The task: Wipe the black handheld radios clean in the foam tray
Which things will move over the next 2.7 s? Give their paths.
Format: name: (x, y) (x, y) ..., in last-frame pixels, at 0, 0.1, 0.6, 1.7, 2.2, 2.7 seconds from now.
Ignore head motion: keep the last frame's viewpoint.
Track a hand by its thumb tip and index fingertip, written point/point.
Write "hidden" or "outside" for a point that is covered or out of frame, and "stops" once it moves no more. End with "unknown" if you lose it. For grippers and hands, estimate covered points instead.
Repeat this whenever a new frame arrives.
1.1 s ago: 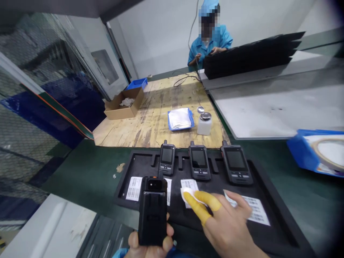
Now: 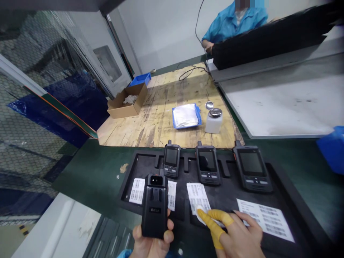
black handheld radio: (155, 206) (155, 206) (156, 206) (157, 207) (165, 211) (171, 221)
white cleaning wipe: (200, 216) (200, 217) (200, 216) (201, 217) (201, 212) (181, 208)
left hand: (142, 227)/(166, 212) (142, 227)/(167, 213) (143, 228)/(168, 213) (143, 228)/(166, 213) (151, 238)/(174, 219) (154, 249)/(177, 233)
right hand: (216, 230)/(210, 235) (216, 231)/(211, 236) (217, 231)/(212, 237) (216, 230)/(210, 237) (221, 229)/(205, 221) (199, 224)/(185, 217)

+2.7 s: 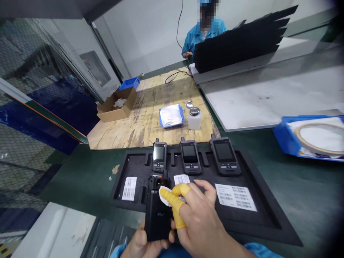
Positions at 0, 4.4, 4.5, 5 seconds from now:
black handheld radio: (158, 209) (134, 157) (135, 157) (136, 154)
white cleaning wipe: (164, 195) hidden (185, 203) (184, 203)
left hand: (143, 234)/(164, 219) (141, 168)/(130, 160) (141, 170)/(130, 159) (166, 171)/(154, 152)

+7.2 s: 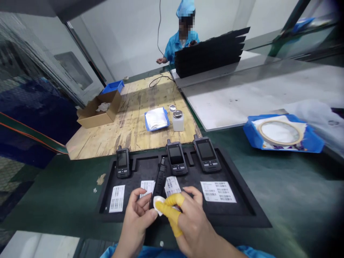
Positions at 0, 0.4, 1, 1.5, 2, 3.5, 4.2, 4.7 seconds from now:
black handheld radio: (159, 186) (154, 185) (129, 188) (147, 191) (147, 193) (146, 160) (147, 154) (147, 154)
black handheld radio: (176, 158) (176, 158) (176, 158) (176, 158) (176, 158) (176, 158) (177, 155) (168, 157)
white cleaning wipe: (158, 204) (177, 197) (175, 200) (169, 182) (161, 198) (183, 199) (202, 187) (203, 188)
left hand: (157, 210)/(145, 193) (154, 205)/(143, 191) (114, 204)/(140, 190) (134, 205)/(153, 198) (133, 209)/(154, 199) (154, 174)/(143, 166) (192, 171)/(180, 164) (170, 170)/(153, 167)
right hand: (178, 209)/(160, 200) (191, 205)/(178, 200) (189, 208)/(180, 208) (183, 193)/(170, 188) (176, 210)/(163, 205) (197, 207)/(185, 202) (217, 198)/(207, 191) (216, 199)/(207, 193)

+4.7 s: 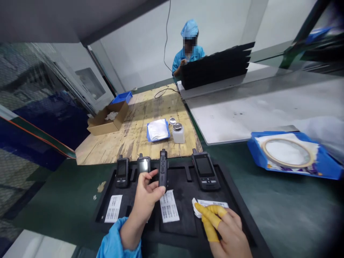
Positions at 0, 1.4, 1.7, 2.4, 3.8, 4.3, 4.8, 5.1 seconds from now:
black handheld radio: (163, 172) (155, 180) (156, 171) (169, 168) (171, 162) stops
black handheld radio: (205, 171) (205, 171) (205, 171) (205, 171) (202, 155) (189, 165) (176, 177) (168, 184)
white cleaning wipe: (196, 208) hidden (192, 209) (195, 209) (243, 190) (241, 191) (239, 194) (238, 201)
left hand: (163, 186)/(148, 181) (135, 198)/(140, 204) (149, 185)/(141, 186) (172, 181)/(167, 170) (217, 165)/(196, 155) unknown

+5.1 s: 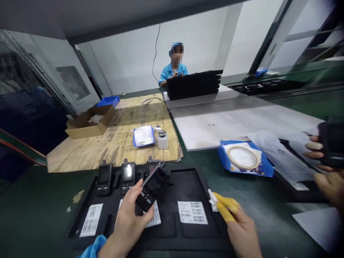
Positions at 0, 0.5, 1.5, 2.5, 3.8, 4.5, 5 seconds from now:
black handheld radio: (153, 188) (157, 191) (160, 193) (149, 185) (145, 187) (158, 202) (155, 200)
white cleaning wipe: (213, 201) (215, 199) (215, 199) (213, 200) (211, 198) (182, 181) (174, 185)
left hand: (149, 204)/(141, 186) (155, 208)/(145, 193) (147, 196)/(153, 195) (140, 192)/(156, 190) (140, 196)/(156, 194) (145, 207)/(169, 215) unknown
right hand: (218, 206)/(214, 198) (220, 206)/(213, 198) (221, 202)/(216, 194) (219, 204)/(213, 195) (217, 201)/(210, 193) (192, 195)/(180, 184) (182, 204)/(175, 185)

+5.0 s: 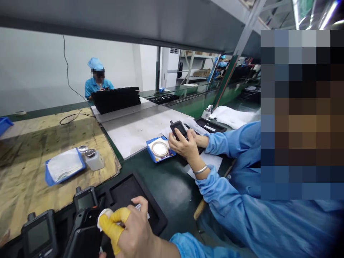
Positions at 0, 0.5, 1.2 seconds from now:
white cleaning wipe: (104, 217) (116, 223) (113, 229)
right hand: (117, 233)/(102, 218) (130, 229)/(116, 228) (132, 230)/(123, 237)

